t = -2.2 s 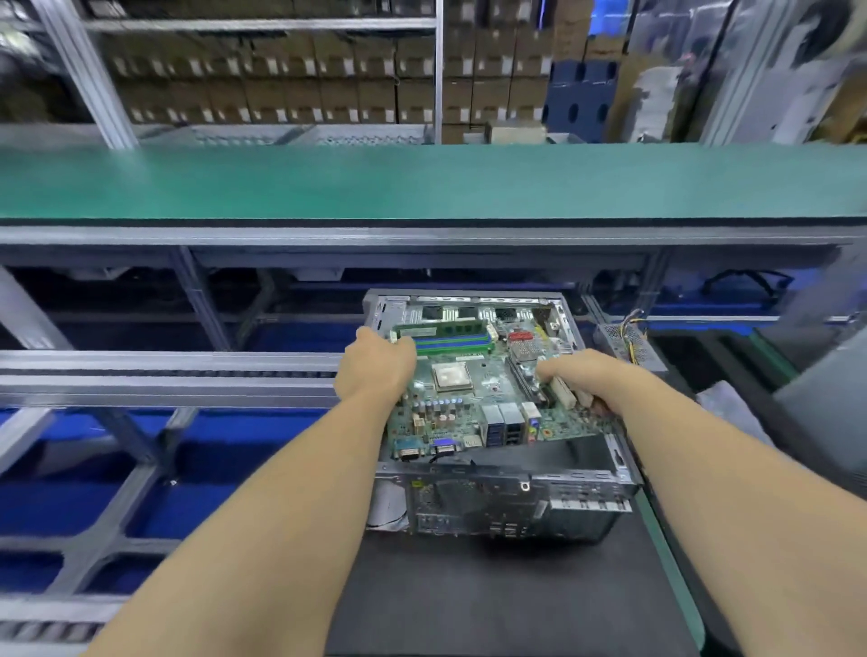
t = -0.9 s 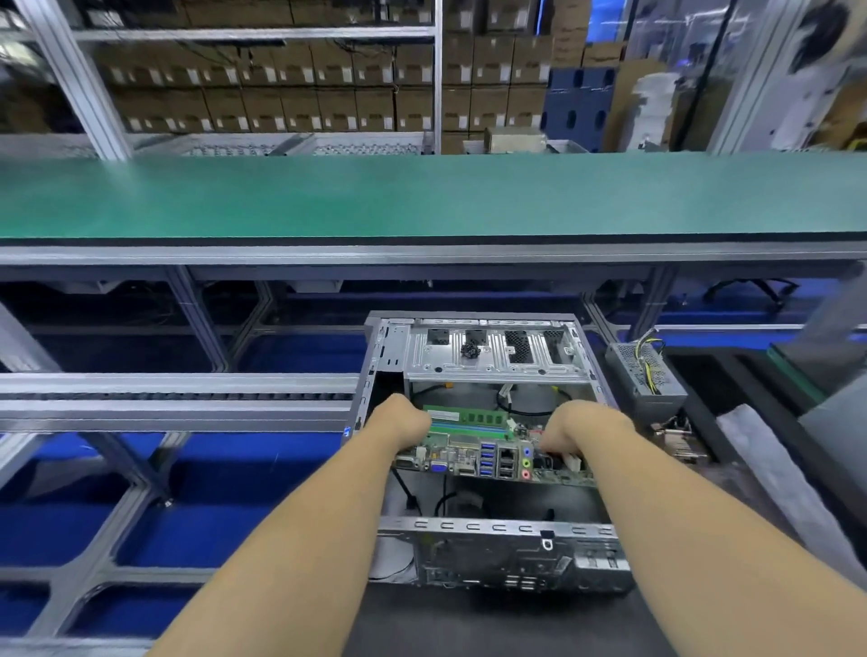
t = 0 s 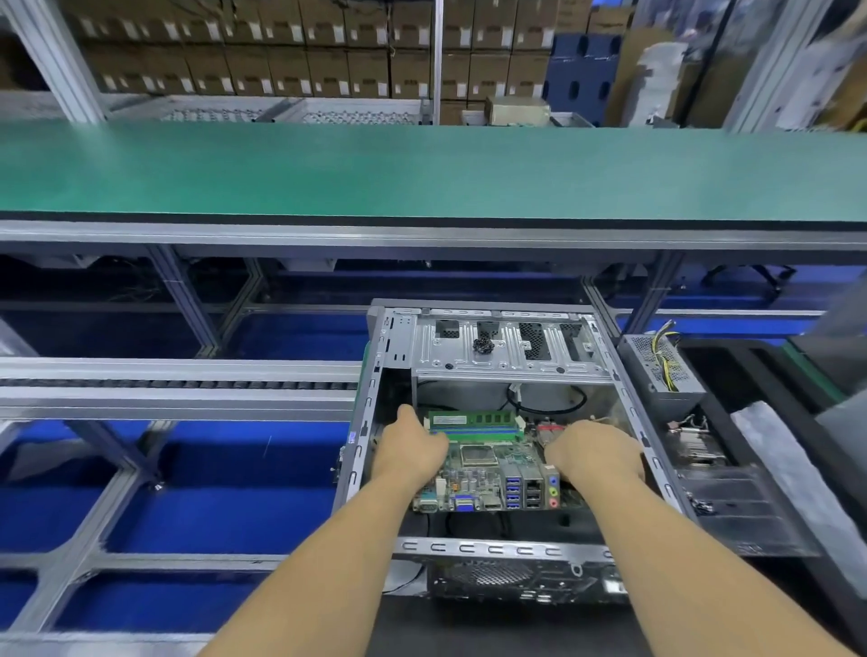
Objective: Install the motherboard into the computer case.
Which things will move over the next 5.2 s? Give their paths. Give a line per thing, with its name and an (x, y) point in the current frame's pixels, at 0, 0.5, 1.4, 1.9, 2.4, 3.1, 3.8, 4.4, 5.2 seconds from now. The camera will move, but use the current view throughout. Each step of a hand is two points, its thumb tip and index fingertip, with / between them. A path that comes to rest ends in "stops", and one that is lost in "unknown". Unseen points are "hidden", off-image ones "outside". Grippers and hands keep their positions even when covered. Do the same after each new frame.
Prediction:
green motherboard: (499, 463) (511, 486) (512, 490) (511, 489) (507, 486) (515, 490) (507, 481) (511, 477) (507, 470)
long black case cable: (553, 412) (553, 412) (553, 411) hidden hidden hidden hidden (543, 396) (543, 396)
left hand: (431, 436)/(417, 430) (454, 468)/(440, 460) (458, 469)/(445, 470) (458, 474)/(443, 471) (453, 459)/(435, 445) (460, 475)/(447, 475) (455, 455)/(441, 435) (455, 469)/(441, 440) (445, 469)/(437, 464)
right hand: (569, 452)/(591, 456) (579, 476)/(583, 479) (510, 411)/(518, 417) (507, 396)/(509, 399) (503, 402)/(512, 404) (483, 405)/(488, 409) (503, 414)/(499, 422) (548, 477)/(572, 484) (535, 464)/(581, 445)

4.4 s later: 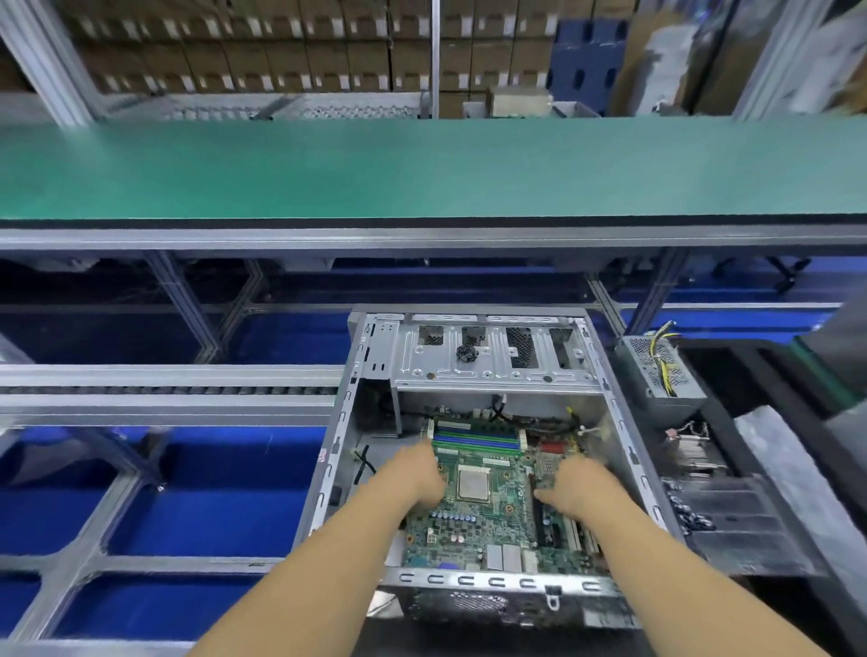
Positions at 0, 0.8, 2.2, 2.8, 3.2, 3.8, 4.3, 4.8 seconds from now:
green motherboard: (497, 489) (494, 482) (496, 488) (496, 482) (490, 472) (482, 448) (482, 433) (477, 448)
left hand: (438, 482)/(425, 450) (429, 482)/(420, 476) (435, 481)/(420, 476) (401, 476)/(414, 460) (400, 496)/(399, 497) (391, 468)/(393, 463) (448, 522)/(458, 539) (473, 563)/(462, 579)
right hand: (537, 489)/(562, 496) (523, 475)/(573, 454) (527, 487)/(572, 461) (468, 557)/(507, 538) (490, 546)/(500, 529) (473, 501)/(484, 483) (485, 459)/(487, 439) (473, 497)/(478, 476)

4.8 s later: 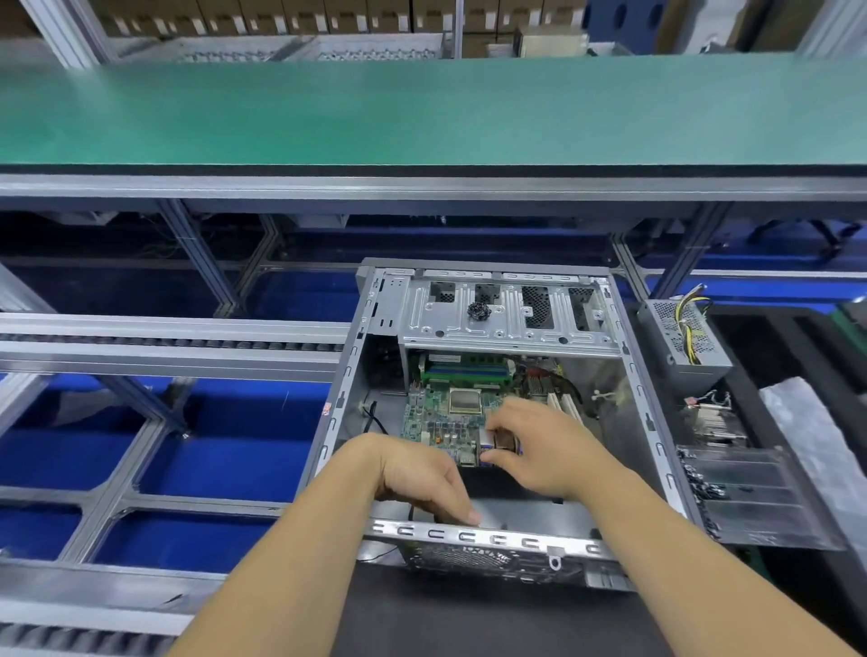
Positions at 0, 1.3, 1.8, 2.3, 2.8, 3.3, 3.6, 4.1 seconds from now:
green motherboard: (485, 408) (495, 429) (499, 452) (498, 457) stops
short black cable with white label: hidden (430, 455) (442, 457) (448, 459) (454, 472) stops
left hand: (476, 519)/(465, 533) (447, 431)/(446, 439) (443, 431)/(436, 439) (452, 445)/(451, 456) (454, 413)/(445, 382) (444, 426)/(438, 391) (453, 430)/(440, 394) (450, 424)/(441, 387)
right hand: (479, 455)/(486, 435) (504, 512)/(503, 483) (510, 537)/(505, 514) (494, 531)/(508, 528) (489, 384)/(483, 376) (459, 378)/(467, 394) (461, 372)/(463, 381) (519, 439)/(519, 412)

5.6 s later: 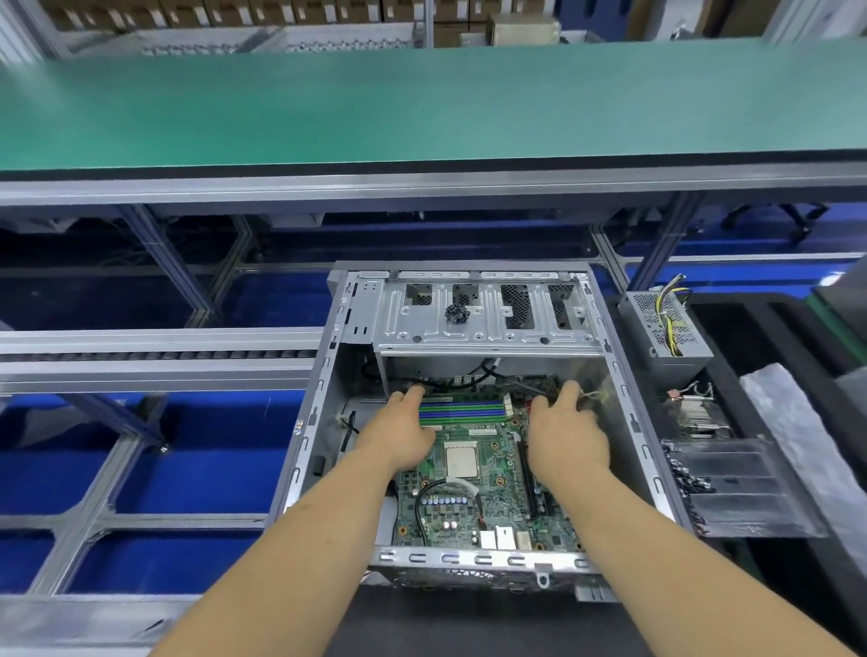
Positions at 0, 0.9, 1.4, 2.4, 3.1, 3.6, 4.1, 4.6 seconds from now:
green motherboard: (486, 466) (495, 476) (491, 475) (494, 482) (490, 473) (491, 460) stops
short black cable with white label: (439, 481) (439, 481) (439, 481) (439, 481) (436, 493) (432, 485) (403, 489) (409, 489)
left hand: (427, 426)/(420, 385) (437, 428)/(437, 393) (433, 429)/(433, 397) (453, 417)/(446, 400) (440, 406)/(443, 404) (422, 402)/(438, 400) (414, 418)/(416, 418) (419, 409)/(418, 411)
right hand: (548, 442)/(550, 414) (570, 476)/(569, 466) (561, 480)/(564, 473) (529, 451)/(531, 447) (489, 535)/(482, 532) (474, 526)/(471, 514) (440, 534)/(459, 522) (447, 518)/(444, 521)

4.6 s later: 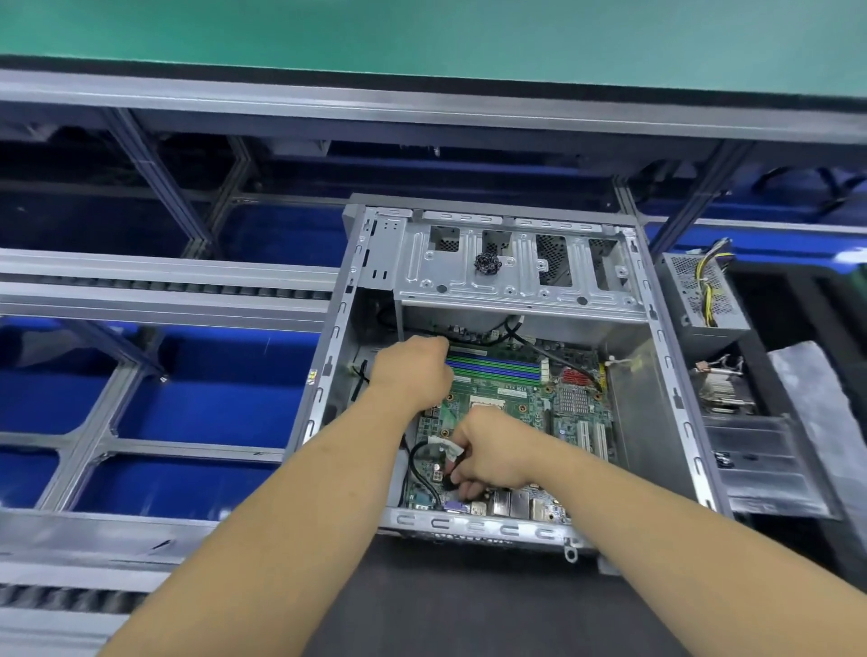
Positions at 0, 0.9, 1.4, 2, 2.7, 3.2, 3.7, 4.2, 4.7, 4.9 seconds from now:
green motherboard: (512, 424) (511, 421) (511, 422) (512, 422) (510, 423) (514, 435) (513, 440) stops
short black cable with white label: (423, 444) (415, 450) (416, 452) (424, 447) (446, 456) stops
left hand: (436, 363)/(434, 365) (438, 362)/(434, 365) (439, 365)/(436, 367) (439, 366)/(436, 370) (445, 364)/(451, 342) (452, 365)/(448, 354) (438, 360)/(452, 358) (451, 367)/(455, 362) (451, 368)/(457, 369) (457, 365)/(456, 372)
right hand: (459, 475)/(457, 478) (452, 482)/(472, 472) (450, 485)/(462, 469) (463, 482)/(470, 478) (482, 469)/(534, 468) (504, 528)/(535, 518) (489, 513)/(534, 509) (491, 519)/(528, 515) (490, 524)/(532, 520) (498, 500)/(544, 513)

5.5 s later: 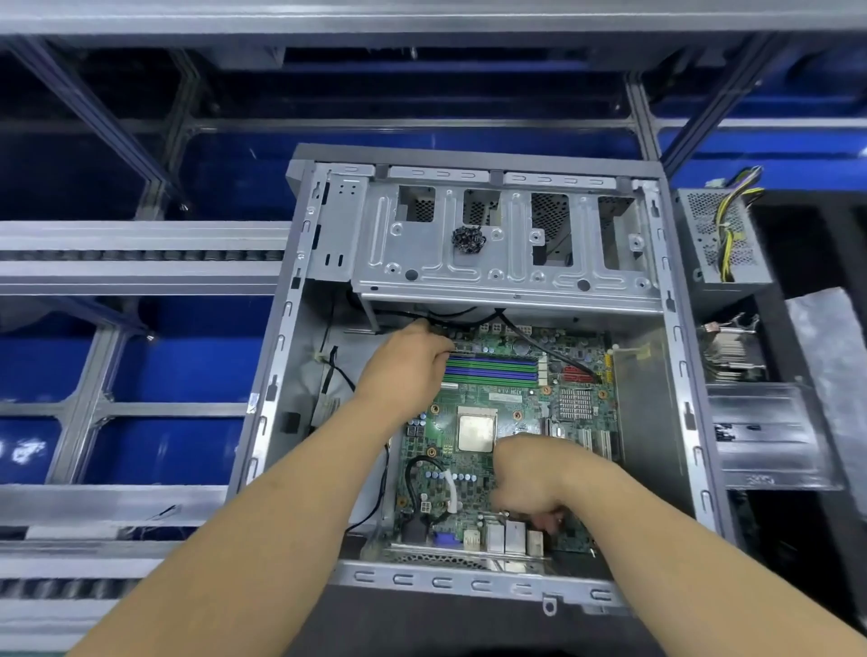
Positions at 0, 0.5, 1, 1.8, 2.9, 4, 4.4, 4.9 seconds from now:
long black case cable: (547, 350) (547, 350) (565, 355) (544, 347) (554, 340) stops
left hand: (441, 352)/(443, 358) (432, 379)/(444, 337) (424, 366)/(432, 339) (435, 366)/(428, 340) (428, 356)/(410, 368) (405, 344)/(409, 307) (413, 357)/(409, 305) (408, 359)/(407, 308)
right hand: (500, 494)/(529, 510) (524, 389)/(551, 406) (575, 334)/(609, 376) (547, 337)/(571, 383) (544, 367)/(543, 365) (503, 357)/(492, 335) (420, 331)/(422, 331) (419, 338)/(416, 333)

